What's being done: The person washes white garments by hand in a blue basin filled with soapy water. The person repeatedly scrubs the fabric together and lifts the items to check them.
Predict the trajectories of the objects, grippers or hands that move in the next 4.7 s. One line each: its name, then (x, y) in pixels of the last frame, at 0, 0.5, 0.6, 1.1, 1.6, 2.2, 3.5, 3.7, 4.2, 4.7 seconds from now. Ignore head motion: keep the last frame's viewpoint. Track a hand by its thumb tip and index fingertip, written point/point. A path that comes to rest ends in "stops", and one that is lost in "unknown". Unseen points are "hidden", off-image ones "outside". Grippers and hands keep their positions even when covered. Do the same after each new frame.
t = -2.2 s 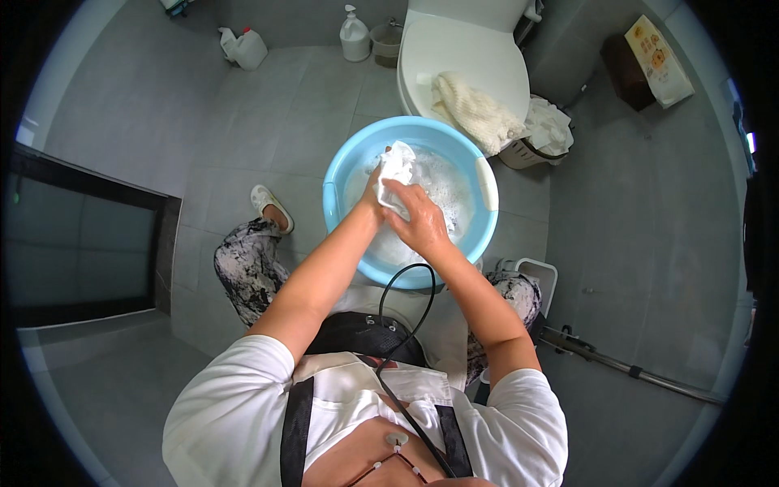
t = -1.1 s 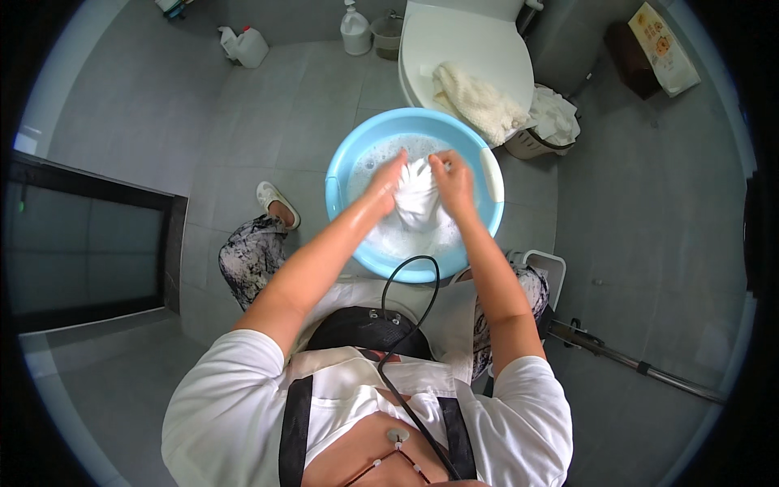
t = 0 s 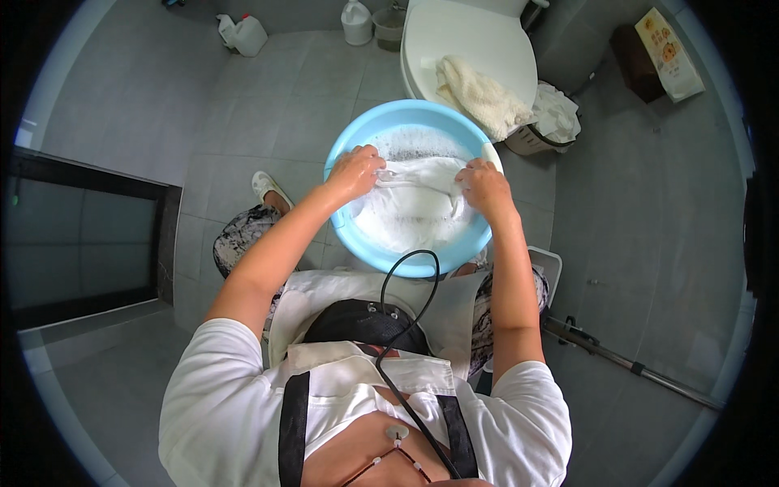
white garment: (420, 189) (416, 201) (414, 207) (417, 192) (420, 176) (413, 183) (408, 191) (411, 175) (412, 175) (409, 183)
left hand: (373, 175)/(382, 165) (397, 189)/(392, 191) (389, 192)/(385, 195) (391, 183)/(389, 171) (388, 140)/(404, 144) (408, 147)/(425, 155) (387, 168)/(387, 161) (381, 158)/(390, 147) (404, 149)/(420, 153) (369, 147)/(374, 153)
right hand: (470, 181)/(463, 176) (441, 189)/(444, 184) (440, 189)/(445, 188) (441, 176)/(444, 172) (465, 140)/(452, 140) (407, 165)/(416, 164) (437, 168)/(436, 156) (436, 152)/(436, 137) (405, 164)/(413, 163) (444, 151)/(453, 149)

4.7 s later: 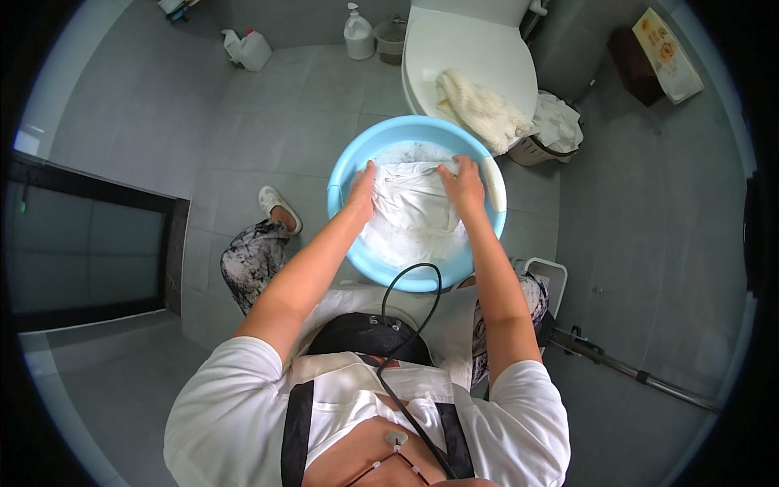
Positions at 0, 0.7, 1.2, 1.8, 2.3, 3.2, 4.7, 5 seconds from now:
left hand: (372, 162)/(377, 168) (390, 188)/(389, 174) (406, 152)/(419, 155) (413, 166)/(428, 171) (381, 158)/(383, 164) (401, 192)/(398, 188) (403, 199)/(401, 190) (402, 210)/(408, 187)
right hand: (445, 165)/(455, 163) (438, 180)/(441, 177) (422, 173)/(431, 161) (403, 180)/(413, 177) (442, 164)/(445, 155) (441, 183)/(444, 172) (440, 197)/(447, 187) (431, 208)/(441, 194)

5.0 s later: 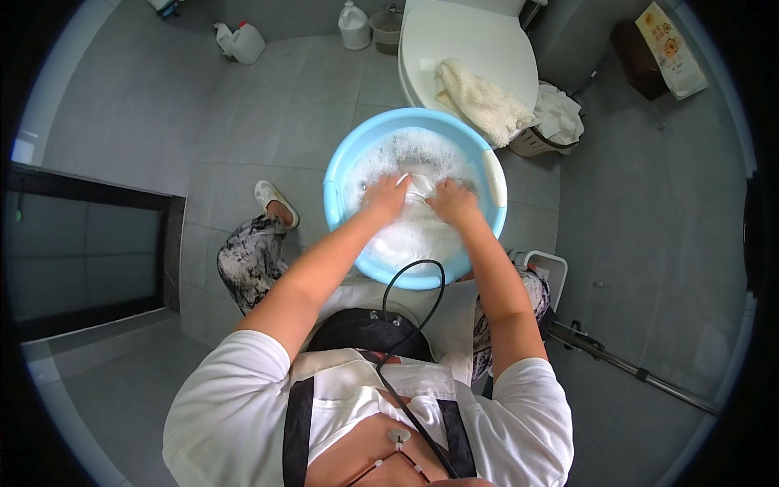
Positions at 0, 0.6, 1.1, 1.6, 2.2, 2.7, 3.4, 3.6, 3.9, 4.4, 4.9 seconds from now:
white garment: (417, 198) (417, 198) (427, 175) (417, 179) (433, 194) (417, 190) (414, 190) (417, 181) (405, 187) (419, 178) (428, 134)
left hand: (401, 203)/(407, 179) (391, 191)/(395, 173) (390, 161)/(394, 148) (405, 147)/(421, 157) (426, 167)/(435, 174) (399, 190)/(399, 165) (385, 192)/(391, 179) (388, 167)/(395, 156) (390, 148)/(414, 150) (395, 132)/(411, 145) (389, 81)/(433, 87)
right hand: (431, 201)/(441, 186) (438, 183)/(434, 173) (466, 152)/(457, 143) (401, 191)/(408, 188) (451, 150)/(454, 154) (438, 192)/(438, 167) (442, 183)/(440, 173) (437, 180)/(434, 166) (393, 216)/(394, 199) (440, 172)/(451, 156) (418, 204)/(430, 151)

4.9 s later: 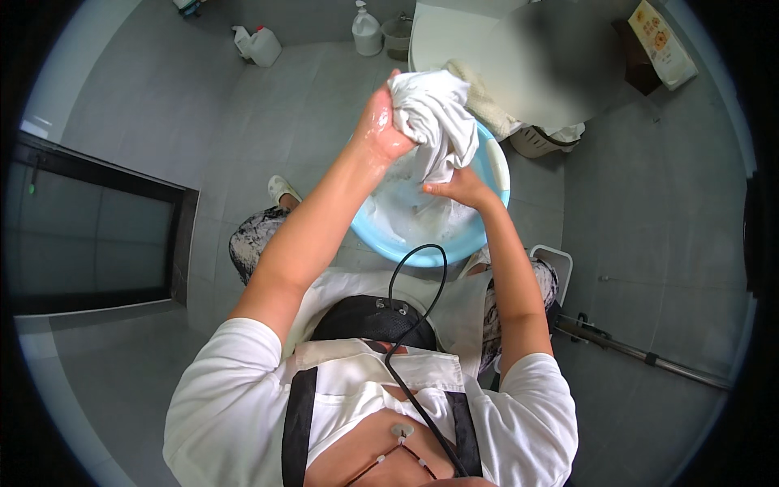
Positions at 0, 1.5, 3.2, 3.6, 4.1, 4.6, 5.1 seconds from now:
white garment: (435, 122) (425, 173) (434, 180) (423, 186) (423, 202) (434, 162) (430, 178)
left hand: (399, 71)/(438, 77) (406, 187)/(411, 152) (415, 147)/(421, 151) (395, 181)/(399, 165) (395, 201)/(398, 198) (384, 134)/(398, 124) (382, 191)/(394, 182)
right hand: (426, 189)/(436, 141) (441, 200)/(446, 172) (458, 154)/(467, 154) (450, 206)/(447, 186) (439, 220)/(440, 219) (479, 157)/(476, 148) (469, 204)/(471, 182)

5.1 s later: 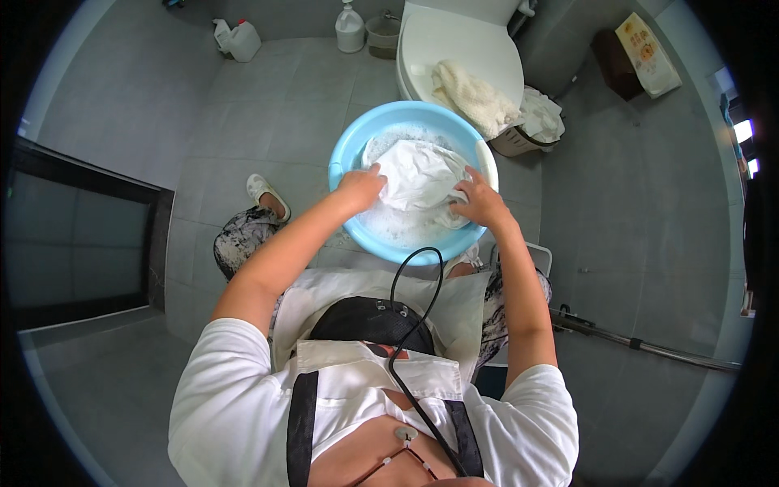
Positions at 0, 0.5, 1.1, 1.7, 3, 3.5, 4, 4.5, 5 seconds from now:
white garment: (419, 177) (405, 182) (423, 187) (435, 181) (404, 165) (414, 161) (399, 176) (404, 161) (421, 178)
left hand: (371, 189)/(382, 180) (387, 202)/(391, 192) (386, 195)/(391, 170) (407, 183)/(406, 159) (378, 132)/(383, 127) (387, 129)/(393, 131) (372, 150)/(376, 149) (390, 138)/(406, 140) (401, 147)/(416, 148)
right hand: (457, 202)/(458, 181) (412, 204)/(412, 175) (448, 197)/(459, 181) (473, 164)/(466, 152) (434, 198)/(429, 163) (432, 176)/(431, 164) (426, 196)/(406, 179) (400, 184)/(398, 150) (422, 152)/(427, 151)

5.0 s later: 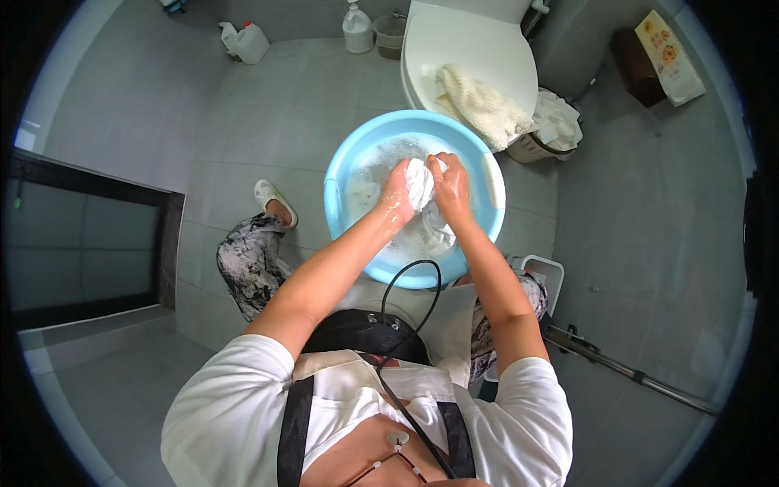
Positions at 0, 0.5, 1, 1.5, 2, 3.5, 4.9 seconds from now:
white garment: (422, 191) (421, 198) (408, 206) (418, 188) (409, 199) (419, 173) (410, 190)
left hand: (403, 158)/(419, 159) (407, 174)/(419, 176) (386, 206)/(395, 191) (376, 147)/(383, 151) (383, 205)/(392, 186) (387, 149)/(405, 148) (374, 159)/(387, 162)
right hand: (423, 164)/(429, 163) (436, 168)/(443, 170) (427, 211)/(424, 197) (449, 167)/(446, 171) (436, 209)/(429, 189) (443, 180)/(439, 148) (431, 201)/(424, 196)

